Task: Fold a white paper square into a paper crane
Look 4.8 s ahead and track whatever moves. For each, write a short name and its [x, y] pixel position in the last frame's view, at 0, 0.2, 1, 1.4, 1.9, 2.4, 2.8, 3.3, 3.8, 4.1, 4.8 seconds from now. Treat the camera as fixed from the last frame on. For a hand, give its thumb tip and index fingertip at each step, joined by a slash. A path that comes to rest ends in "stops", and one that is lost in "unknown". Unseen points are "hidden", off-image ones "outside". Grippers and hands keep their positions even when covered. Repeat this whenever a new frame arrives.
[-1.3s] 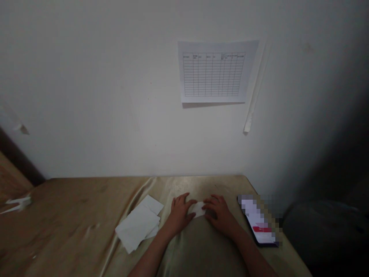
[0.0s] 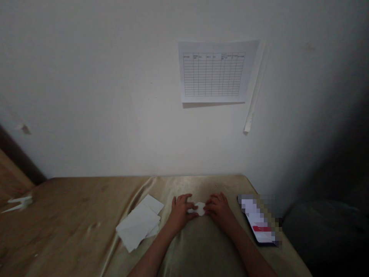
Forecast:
left hand: [196, 216]/[197, 209] [197, 216]/[197, 209] [197, 214]/[197, 209] [198, 214]/[197, 210] [197, 214]/[198, 212] [196, 210]/[195, 208] [196, 211]/[197, 204] [196, 211]/[197, 206] [196, 211]/[197, 207] [193, 211]/[197, 206] [190, 212]/[197, 207]

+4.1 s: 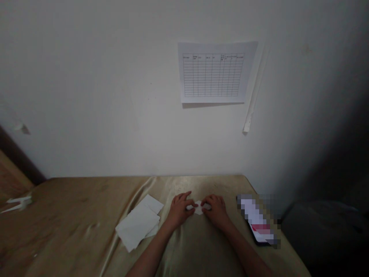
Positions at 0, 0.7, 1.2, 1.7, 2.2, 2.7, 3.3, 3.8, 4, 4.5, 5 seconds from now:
left hand: [192, 211]/[196, 206] [190, 212]/[196, 207] [197, 210]/[197, 206] [192, 212]/[197, 206] [191, 211]/[196, 205] [191, 209]/[196, 201] [197, 214]/[199, 204] [199, 221]/[202, 204] [193, 216]/[200, 205] [194, 215]/[198, 205] [197, 212]/[198, 206]

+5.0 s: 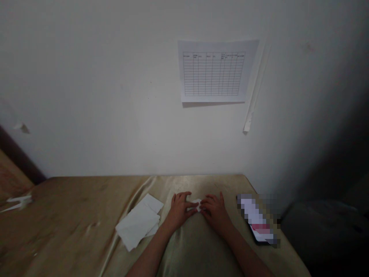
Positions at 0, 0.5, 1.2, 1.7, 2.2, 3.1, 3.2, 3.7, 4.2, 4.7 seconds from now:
right hand: [203, 211]/[199, 210] [202, 208]/[199, 209] [203, 206]/[202, 208] [203, 205]/[202, 208] [204, 206]/[203, 208] [206, 207]/[201, 204] [207, 208]/[201, 204] [211, 210]/[201, 204] [202, 206]/[201, 204] [205, 207]/[201, 203]

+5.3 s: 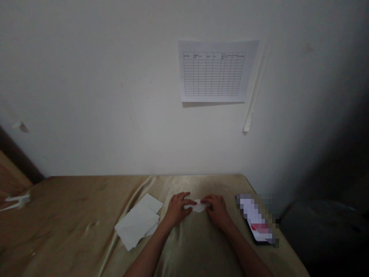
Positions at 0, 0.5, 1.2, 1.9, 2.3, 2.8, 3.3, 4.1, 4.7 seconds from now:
left hand: [190, 210]/[196, 204] [193, 211]/[195, 200] [192, 210]/[195, 200] [195, 204]/[198, 201] [195, 208]/[198, 207] [197, 211]/[201, 207] [198, 211]/[199, 207] [197, 207]/[198, 206] [197, 207]/[199, 204]

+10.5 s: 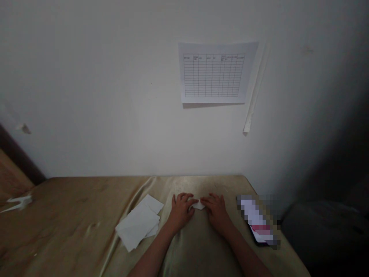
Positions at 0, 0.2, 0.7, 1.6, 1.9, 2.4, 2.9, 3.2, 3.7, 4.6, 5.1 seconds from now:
left hand: [192, 210]/[198, 202] [196, 211]/[199, 202] [197, 208]/[199, 204] [198, 206]/[197, 208] [197, 207]/[197, 206] [197, 207]/[197, 207] [198, 208]/[198, 206] [198, 209]/[198, 205] [195, 209]/[198, 205] [193, 210]/[197, 205] [198, 207]/[197, 205]
right hand: [211, 210]/[199, 201] [210, 209]/[199, 203] [205, 208]/[199, 206] [205, 203]/[202, 202] [204, 203]/[203, 203] [204, 203]/[203, 204] [204, 203]/[203, 203] [204, 204]/[204, 204] [206, 204]/[204, 204] [209, 205]/[204, 206] [203, 205]/[204, 205]

